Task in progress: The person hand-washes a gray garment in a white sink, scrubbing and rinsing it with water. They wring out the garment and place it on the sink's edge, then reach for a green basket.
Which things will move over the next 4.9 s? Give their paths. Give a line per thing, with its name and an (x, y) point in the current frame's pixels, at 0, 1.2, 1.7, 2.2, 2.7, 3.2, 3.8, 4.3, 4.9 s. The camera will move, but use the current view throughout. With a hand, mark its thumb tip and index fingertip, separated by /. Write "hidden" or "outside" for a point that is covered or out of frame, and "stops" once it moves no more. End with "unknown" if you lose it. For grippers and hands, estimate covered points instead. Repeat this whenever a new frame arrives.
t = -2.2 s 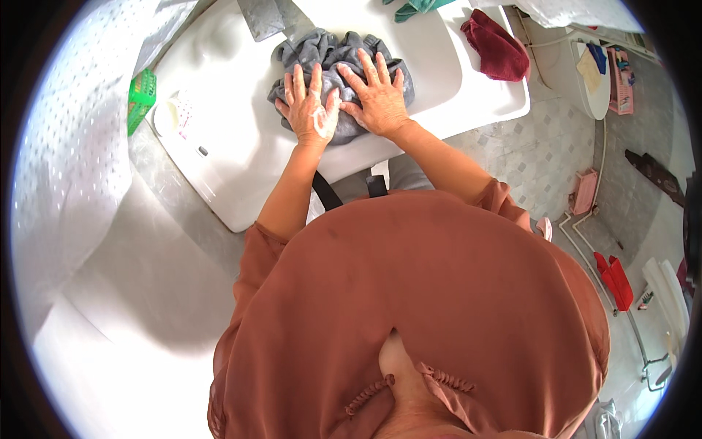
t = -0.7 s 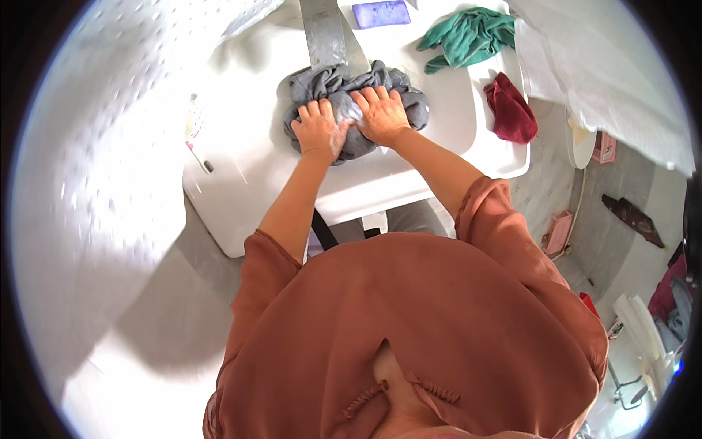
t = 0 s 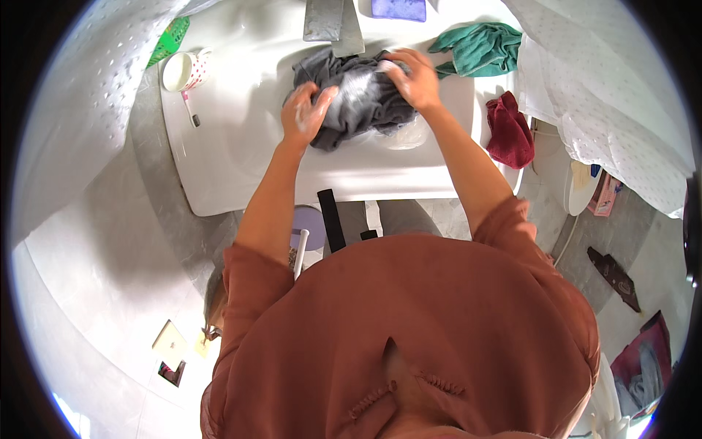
gray garment: (356, 99) (347, 96) (349, 106) (351, 108) (344, 93) (342, 91) (351, 129) (339, 106) (328, 114)
left hand: (329, 88)/(314, 95) (350, 100)/(322, 76) (335, 61)/(327, 60) (291, 108)/(286, 108) (338, 85)/(321, 78) (321, 55)/(306, 62) (211, 120)/(240, 105) (275, 114)/(267, 106) (216, 118)/(218, 114)
right hand: (387, 64)/(391, 57) (362, 107)/(362, 75) (353, 68)/(364, 69) (437, 83)/(431, 77) (351, 101)/(357, 74) (347, 61)/(358, 59) (521, 102)/(491, 101) (397, 132)/(401, 117) (442, 105)/(432, 106)

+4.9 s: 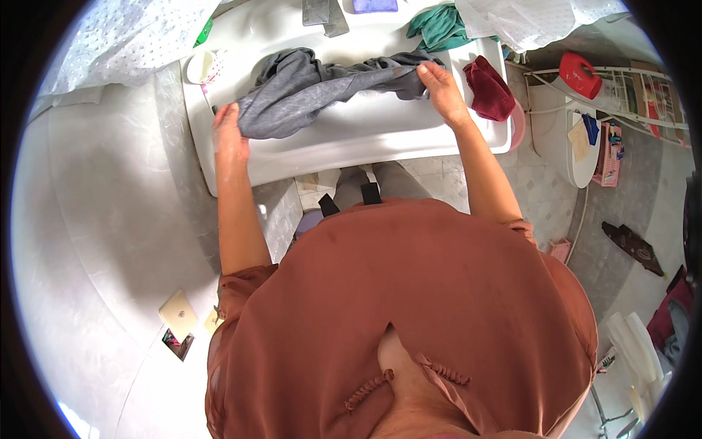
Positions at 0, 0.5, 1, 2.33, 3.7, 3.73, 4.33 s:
gray garment: (327, 88) (347, 94) (343, 87) (338, 83) (341, 94) (341, 95) (329, 97)
left hand: (233, 102)/(234, 100) (252, 97)/(246, 93) (343, 113)/(322, 80) (335, 118)/(324, 109) (314, 155)/(317, 141) (315, 158)/(318, 144) (273, 163)/(283, 145)
right hand: (418, 67)/(412, 72) (409, 74)/(415, 58) (365, 108)/(373, 71) (377, 104)/(384, 74) (383, 133)/(390, 127) (384, 130)/(390, 126) (365, 77)/(362, 73)

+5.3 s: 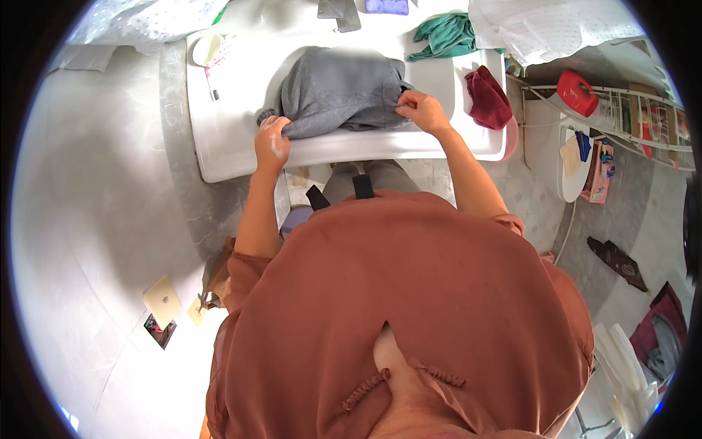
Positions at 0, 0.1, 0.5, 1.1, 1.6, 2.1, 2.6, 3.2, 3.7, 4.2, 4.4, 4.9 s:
gray garment: (340, 90) (340, 89) (338, 86) (338, 77) (335, 73) (342, 81) (340, 88) (346, 73) (337, 78) (332, 81) (339, 80) (340, 88)
left hand: (279, 134)/(285, 121) (284, 143)/(289, 128) (332, 119)/(311, 77) (332, 82)/(318, 59) (322, 55)/(310, 55) (347, 115)/(327, 103) (337, 65)/(327, 69) (329, 102)/(310, 105) (283, 109)/(268, 118) (276, 99)/(275, 104) (282, 116)/(279, 112) (333, 106)/(333, 94)
right hand: (399, 109)/(403, 102) (402, 115)/(406, 107) (359, 118)/(362, 76) (355, 81)/(365, 57) (348, 55)/(365, 43) (362, 122)/(367, 96) (344, 78)/(358, 70) (355, 104)/(367, 95) (362, 91)/(379, 88) (387, 73)/(389, 71) (411, 91)/(401, 83) (348, 93)/(365, 81)

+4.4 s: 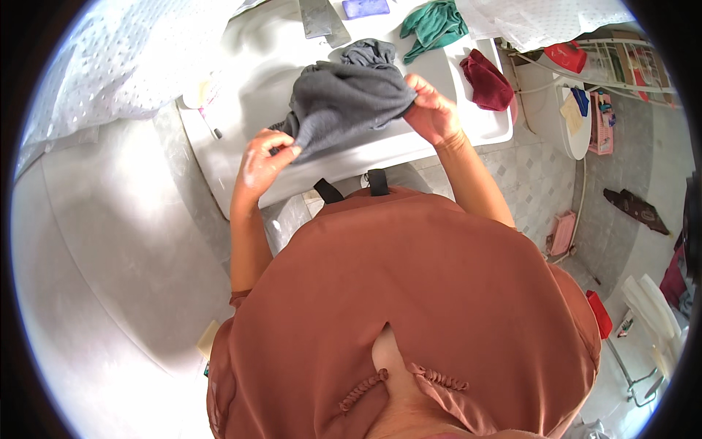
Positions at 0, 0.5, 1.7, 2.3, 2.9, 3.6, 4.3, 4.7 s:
metal faucet lever: (316, 16) (316, 16) (316, 16) (316, 16) (316, 16) (316, 16) (315, 7) outside
left hand: (295, 144)/(291, 141) (340, 121)/(336, 108) (287, 84)/(308, 85) (320, 96)/(281, 91) (276, 88)/(277, 93) (352, 128)/(330, 78) (299, 26)/(314, 33) (284, 27)/(305, 32)
right hand: (418, 96)/(406, 90) (351, 104)/(364, 88) (315, 120)/(322, 104) (357, 87)/(383, 69) (411, 77)/(400, 83) (361, 108)/(348, 68) (359, 55)/(348, 61) (350, 38)/(334, 43)

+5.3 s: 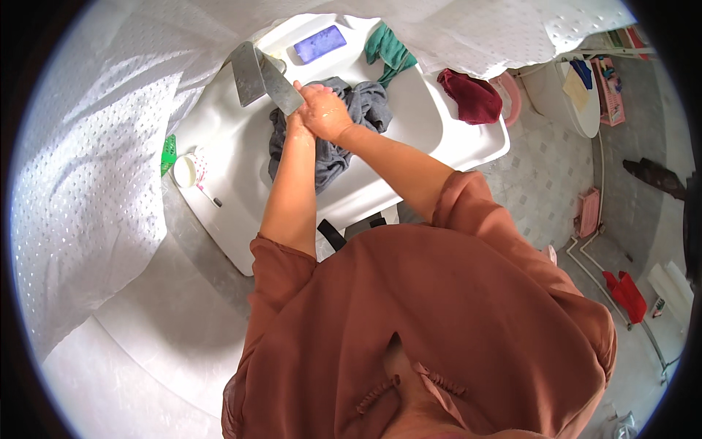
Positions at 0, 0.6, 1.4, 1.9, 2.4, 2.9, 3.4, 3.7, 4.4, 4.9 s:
gray garment: (335, 143) (318, 142) (314, 155) (323, 149) (321, 140) (314, 154) (309, 165) (300, 165) (294, 159) (278, 168)
metal faucet lever: (248, 74) (254, 70) (264, 97) stops
left hand: (296, 85)/(312, 88) (339, 141)/(322, 117) (256, 157)/(262, 152) (218, 157)/(216, 147) (315, 173)/(314, 164) (268, 185)/(267, 174) (276, 171)/(266, 162) (330, 175)/(325, 160) (246, 183)/(239, 169) (312, 147)/(335, 155)
right hand: (299, 106)/(302, 96) (286, 110)/(258, 94) (380, 106)/(388, 106) (415, 87)/(420, 89) (363, 160)/(367, 141) (345, 160)/(349, 151) (363, 149)/(369, 127) (382, 138)/(380, 114) (363, 121)/(360, 96) (346, 140)/(347, 128)

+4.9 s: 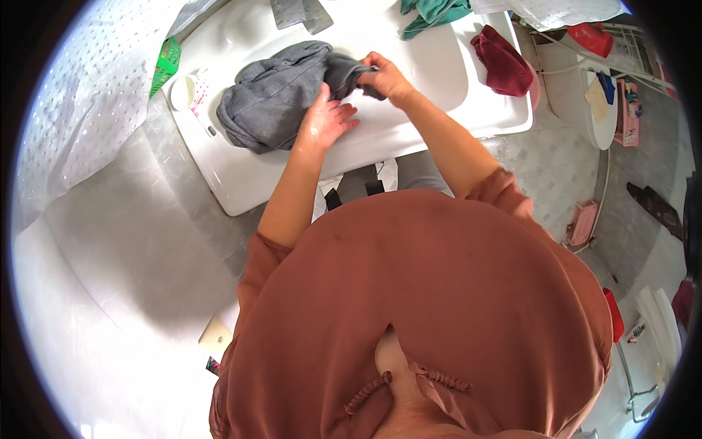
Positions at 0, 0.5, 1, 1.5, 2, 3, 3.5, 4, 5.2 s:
gray garment: (285, 94) (280, 91) (286, 92) (287, 90) (281, 90) (295, 93) (286, 93) (302, 91) (308, 93)
left hand: (325, 83)/(347, 99) (321, 59)/(330, 61) (326, 63)/(337, 62) (317, 69)/(330, 76) (307, 70)/(330, 69) (330, 90)/(345, 98) (319, 62)/(329, 62) (364, 79)/(364, 81) (359, 109)/(342, 99)
right hand: (363, 82)/(365, 71) (322, 75)/(331, 70) (341, 61)/(354, 63) (377, 78)/(365, 60) (301, 118)/(305, 95) (356, 87)/(341, 67) (334, 57)/(344, 62) (354, 69)/(355, 62) (332, 85)/(341, 86)

